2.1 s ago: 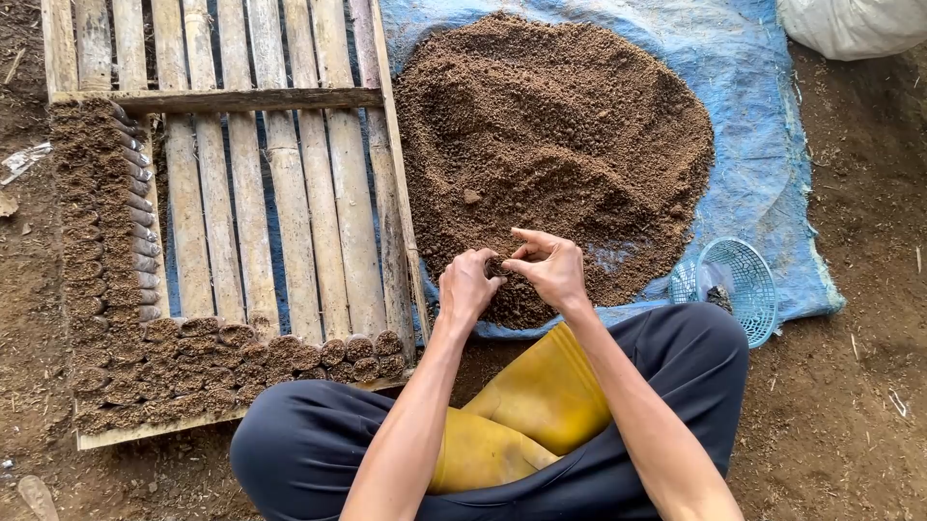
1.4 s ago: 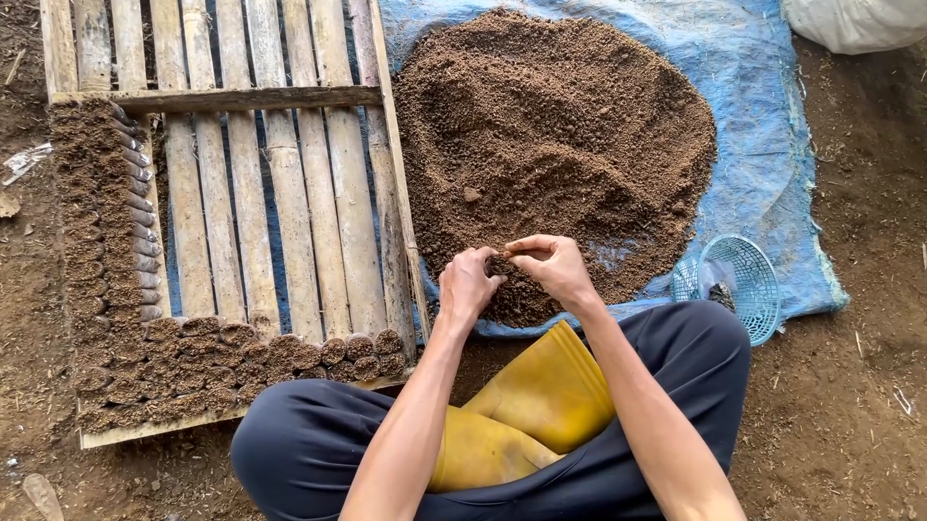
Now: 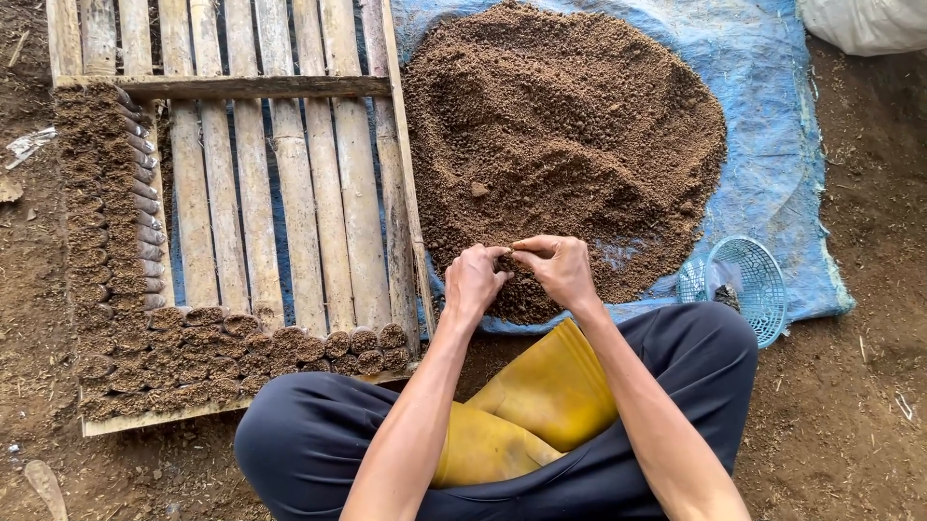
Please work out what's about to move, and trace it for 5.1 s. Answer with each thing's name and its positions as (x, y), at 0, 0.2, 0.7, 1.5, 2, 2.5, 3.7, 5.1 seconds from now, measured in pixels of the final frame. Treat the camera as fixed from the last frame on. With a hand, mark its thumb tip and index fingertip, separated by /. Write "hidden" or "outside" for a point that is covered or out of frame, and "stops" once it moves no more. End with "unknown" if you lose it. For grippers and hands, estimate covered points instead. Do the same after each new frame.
left hand: (506, 276)/(507, 257) (506, 276)/(506, 256) (511, 273)/(503, 252) (496, 253)/(503, 250) (504, 254)/(505, 253) (508, 257)/(499, 249) (504, 249)/(501, 239) (510, 257)/(501, 245)
right hand: (514, 256)/(513, 245) (515, 251)/(516, 243) (529, 246)/(527, 237) (533, 280)/(527, 270) (539, 250)/(538, 240) (529, 252)/(525, 239) (510, 253)/(513, 240) (536, 238)/(523, 234)

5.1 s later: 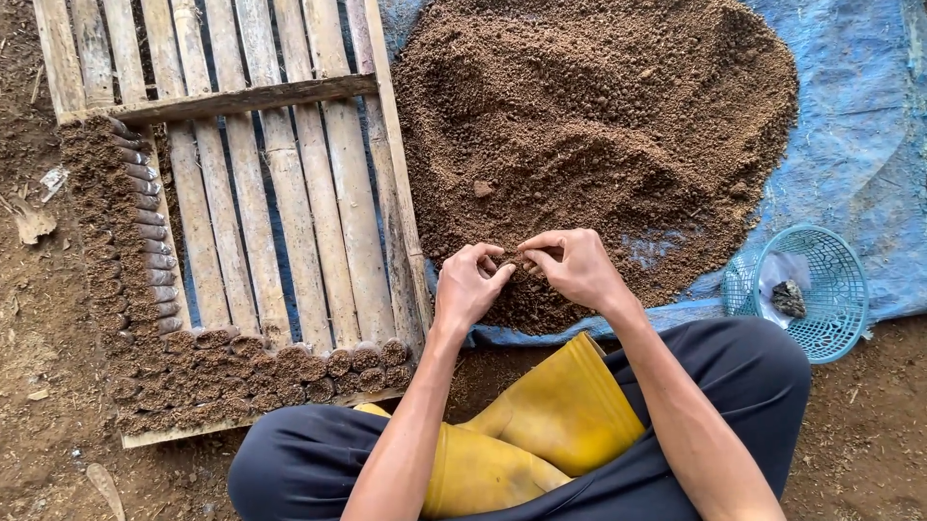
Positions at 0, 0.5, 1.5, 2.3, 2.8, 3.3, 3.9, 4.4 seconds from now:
right hand: (534, 253)/(520, 248) (535, 264)/(519, 248) (541, 272)/(536, 269) (533, 256)/(523, 255) (521, 262)/(512, 251) (532, 275)/(524, 261) stops

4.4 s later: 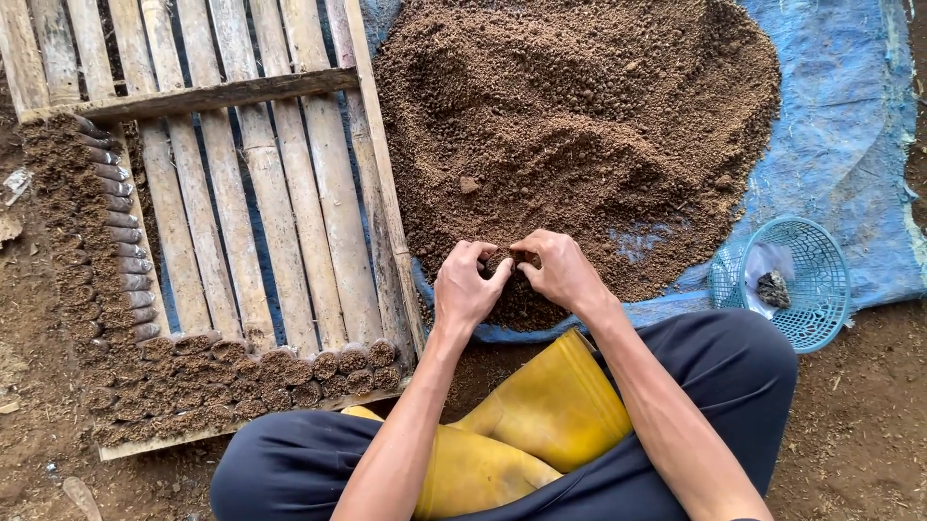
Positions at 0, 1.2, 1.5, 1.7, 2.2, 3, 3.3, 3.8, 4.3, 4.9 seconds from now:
small soil-filled plastic seedling bag: (503, 260) (501, 261) (501, 262) (499, 263) (499, 263) (504, 279) (499, 280) (484, 285) (351, 315) (242, 353)
left hand: (509, 264)/(494, 254) (492, 249)/(494, 251) (488, 246)/(491, 251) (487, 246)/(492, 249) (496, 265)/(492, 247) (498, 270)/(488, 288) (493, 274)/(485, 291) (474, 277)/(467, 292) (351, 315)/(346, 328) (216, 340)/(219, 354)
right hand: (522, 268)/(513, 250) (521, 249)/(509, 243) (522, 255)/(505, 248) (517, 260)/(504, 250) (515, 261)/(511, 253) (511, 267)/(510, 262) (508, 270)/(508, 266) (491, 282)/(494, 279) (344, 325)/(352, 320) (245, 352)/(252, 348)

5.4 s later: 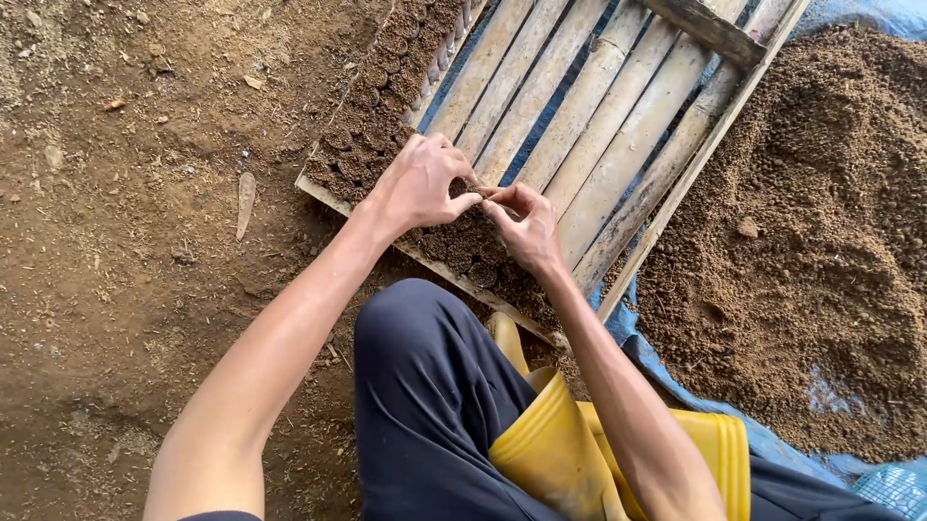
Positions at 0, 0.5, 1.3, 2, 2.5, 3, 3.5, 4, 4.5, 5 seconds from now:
small soil-filled plastic seedling bag: (468, 192) (468, 197) (467, 200) (462, 196) (467, 196) (466, 194) (439, 173) (429, 160) stops
left hand: (473, 194)/(469, 188) (468, 188)/(467, 184) (457, 194)/(459, 188) (462, 196)/(461, 193) (469, 206)/(464, 193) (454, 188)/(460, 179) (411, 187)/(437, 174) (425, 211)/(437, 191) (424, 207)/(434, 185) (431, 208)/(447, 192)
right hand: (483, 206)/(485, 203) (483, 216)/(479, 190) (483, 220)/(476, 188) (478, 199)/(474, 190) (486, 200)/(472, 193) (489, 190)/(477, 171) (470, 172)/(448, 168) (460, 152)/(436, 141) (485, 154)/(452, 161) (481, 167)/(451, 172)

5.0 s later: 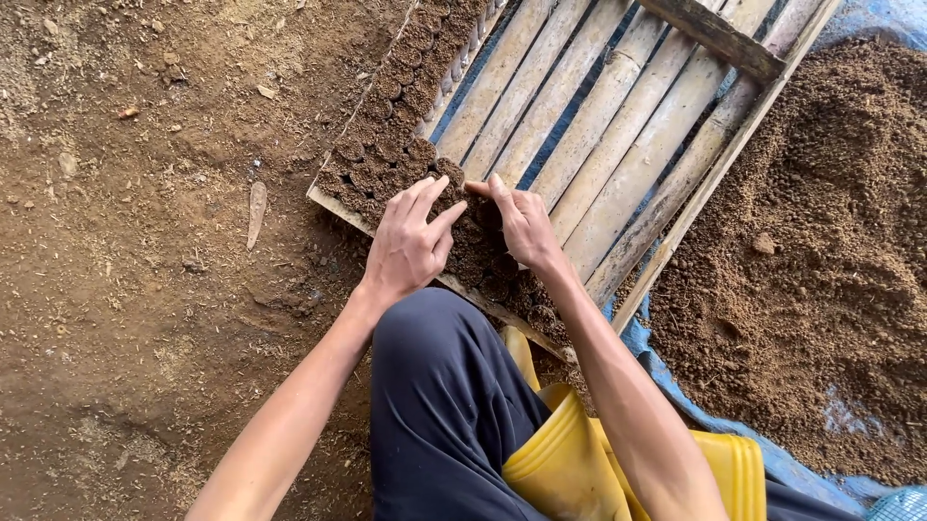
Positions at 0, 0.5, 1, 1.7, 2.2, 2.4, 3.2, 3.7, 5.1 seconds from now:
left hand: (446, 223)/(463, 206) (449, 219)/(460, 195) (463, 219)/(455, 183) (465, 212)/(453, 174) (466, 211)/(461, 174) (474, 218)/(460, 176) (465, 235)/(451, 188) (439, 239)/(450, 214) (685, 370)/(719, 361)
right hand: (498, 183)/(467, 186) (492, 186)/(460, 180) (469, 146)/(443, 152) (465, 180)/(458, 165) (465, 172)/(458, 157) (467, 171)/(458, 155) (465, 171)/(447, 154) (469, 176)/(457, 161) (696, 342)/(703, 326)

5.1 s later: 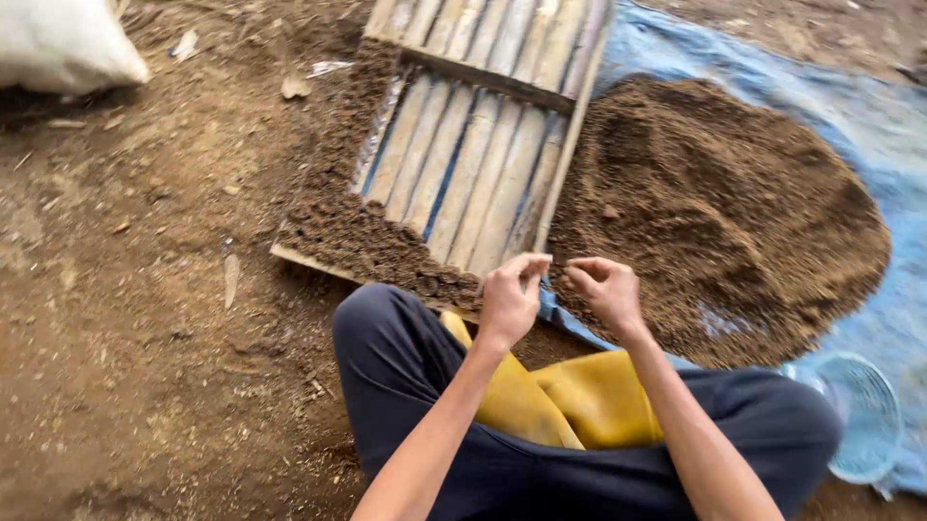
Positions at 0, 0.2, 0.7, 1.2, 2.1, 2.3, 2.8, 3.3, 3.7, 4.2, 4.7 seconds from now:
small empty clear plastic bag: hidden hidden hidden hidden (813, 393) (861, 400) (859, 376) (712, 293) (660, 288) (653, 270) (658, 276)
left hand: (539, 273)/(554, 259) (638, 284)/(647, 261) (667, 234)/(671, 236) (887, 354)/(915, 352) (880, 381)/(879, 382) (893, 387)/(878, 380) (882, 374)/(859, 370) (718, 301)/(714, 279) (653, 281)/(651, 280) (651, 258)/(649, 262) (662, 266)/(672, 266)
right hand: (563, 273)/(566, 262) (613, 265)/(601, 263) (695, 260)/(683, 238) (850, 348)/(846, 349) (821, 410)/(817, 406) (864, 409)/(859, 403) (868, 363)/(866, 367) (725, 288)/(727, 279) (668, 281)/(668, 272) (661, 271)/(655, 264) (653, 280)/(647, 283)

